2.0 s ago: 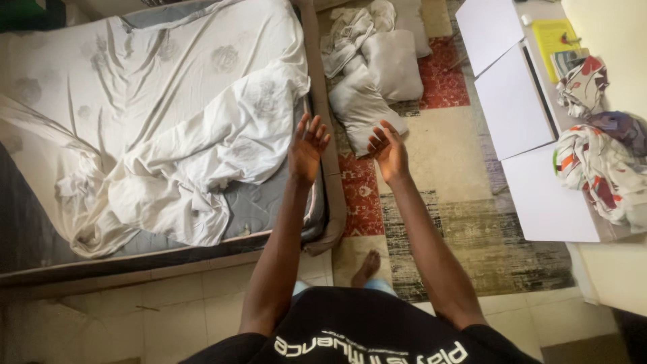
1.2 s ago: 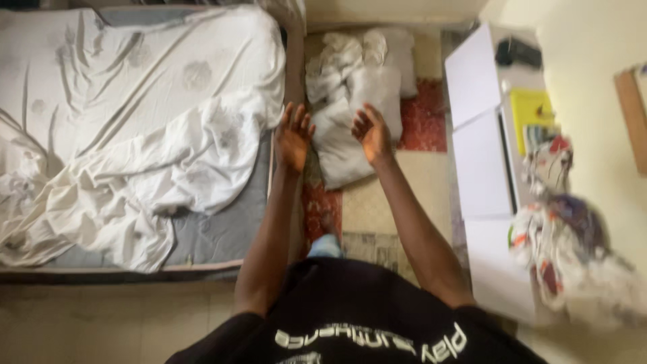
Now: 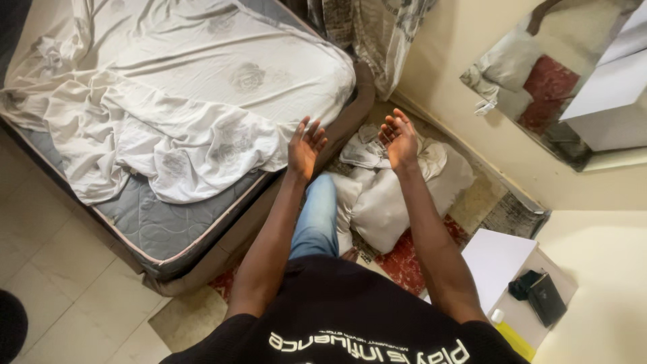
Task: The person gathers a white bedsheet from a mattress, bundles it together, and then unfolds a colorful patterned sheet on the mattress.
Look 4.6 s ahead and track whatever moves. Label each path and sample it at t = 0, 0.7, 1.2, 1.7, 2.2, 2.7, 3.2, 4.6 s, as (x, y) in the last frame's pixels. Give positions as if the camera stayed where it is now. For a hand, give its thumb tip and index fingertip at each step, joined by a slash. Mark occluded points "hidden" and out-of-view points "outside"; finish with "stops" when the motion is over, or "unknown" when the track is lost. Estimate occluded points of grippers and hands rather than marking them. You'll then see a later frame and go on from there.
white bedsheet with grey rose print: (177, 96) (177, 96) (230, 78) (219, 70) (216, 67) (214, 76) (213, 88) (224, 101)
left hand: (301, 127)/(308, 118) (318, 64)/(316, 62) (327, 71)/(319, 57) (320, 61)/(319, 63) (315, 72)/(312, 82) (306, 101)/(305, 102) (311, 137)/(304, 140) (300, 142)/(298, 136)
right hand: (399, 121)/(396, 113) (374, 39)/(373, 35) (348, 54)/(348, 41) (352, 60)/(354, 66) (326, 65)/(324, 74) (303, 98)/(295, 94) (302, 135)/(293, 131) (330, 120)/(326, 113)

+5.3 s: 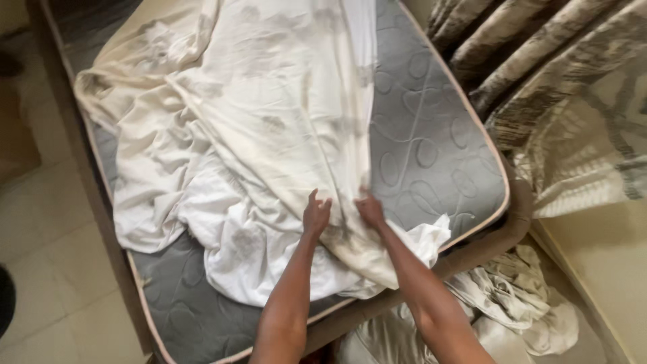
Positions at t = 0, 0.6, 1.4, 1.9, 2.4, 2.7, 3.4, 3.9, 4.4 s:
white bedsheet with grey rose print: (253, 142) (264, 166) (264, 195) (265, 167) (252, 172) (260, 133) stops
left hand: (333, 200)/(317, 188) (337, 275)/(335, 278) (318, 298)/(311, 297) (310, 248)/(312, 230) (300, 319)/(300, 309) (281, 348)/(287, 325) outside/(72, 350) outside outside
right hand: (351, 195)/(357, 186) (342, 296)/(341, 295) (343, 308)/(345, 300) (332, 238)/(343, 225) (326, 321)/(327, 304) (347, 331)/(347, 305) (273, 357)/(276, 319) (151, 254)/(166, 226) (174, 179)/(192, 162)

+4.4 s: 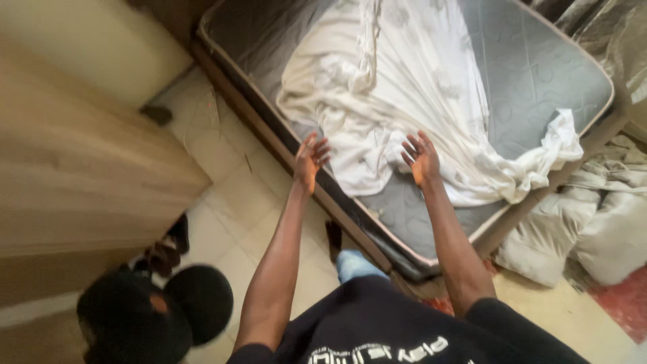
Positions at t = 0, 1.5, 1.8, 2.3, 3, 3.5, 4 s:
white bedsheet with grey rose print: (394, 101) (413, 78) (399, 89) (410, 91) (412, 94) (418, 89) (397, 92)
left hand: (312, 140)/(316, 133) (301, 65)/(300, 68) (325, 61)/(322, 66) (367, 96)/(366, 88) (348, 105)/(350, 97) (385, 87)/(386, 95) (350, 100)/(350, 98)
right hand: (422, 139)/(419, 130) (377, 49)/(386, 46) (365, 84)/(373, 86) (360, 121)/(357, 122) (381, 80)/(390, 72) (384, 115)/(385, 116) (370, 95)/(373, 93)

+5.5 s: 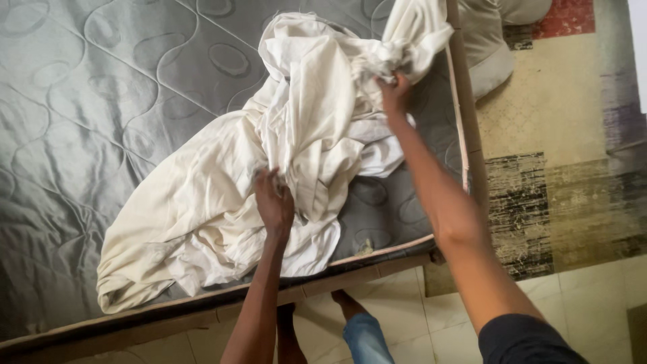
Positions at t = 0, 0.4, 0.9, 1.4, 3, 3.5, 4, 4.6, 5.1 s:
white bedsheet with grey rose print: (278, 162) (253, 191) (227, 193) (199, 194) (141, 208) (145, 202) (167, 235) hidden hidden
left hand: (285, 185)/(280, 168) (301, 160)/(282, 143) (216, 212)/(207, 210) (221, 219)/(208, 206) (117, 287)/(103, 275) (148, 255)/(106, 255) (153, 278)/(156, 264) unknown
right hand: (375, 80)/(387, 77) (302, 221)/(293, 218) (291, 151)/(303, 138) (273, 190)/(271, 183) (144, 268)/(134, 253) (165, 126)/(166, 121) (162, 197)/(160, 195) unknown

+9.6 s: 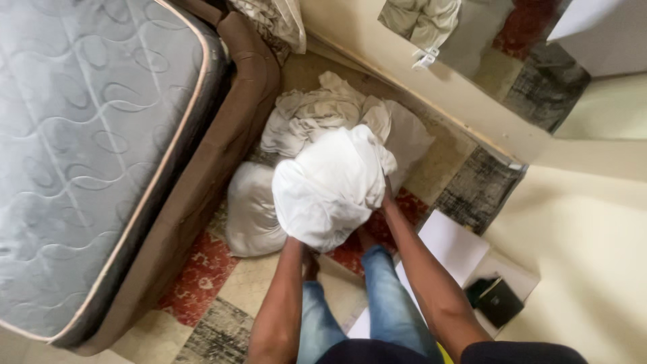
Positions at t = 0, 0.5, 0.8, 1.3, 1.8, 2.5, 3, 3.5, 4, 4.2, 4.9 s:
white bedsheet with grey rose print: (329, 186) (310, 116) (316, 214) stops
left hand: (320, 202)/(317, 193) (305, 125)/(299, 117) (311, 128)/(310, 123) (271, 151)/(290, 125) (332, 297)/(364, 279) outside outside outside outside outside outside

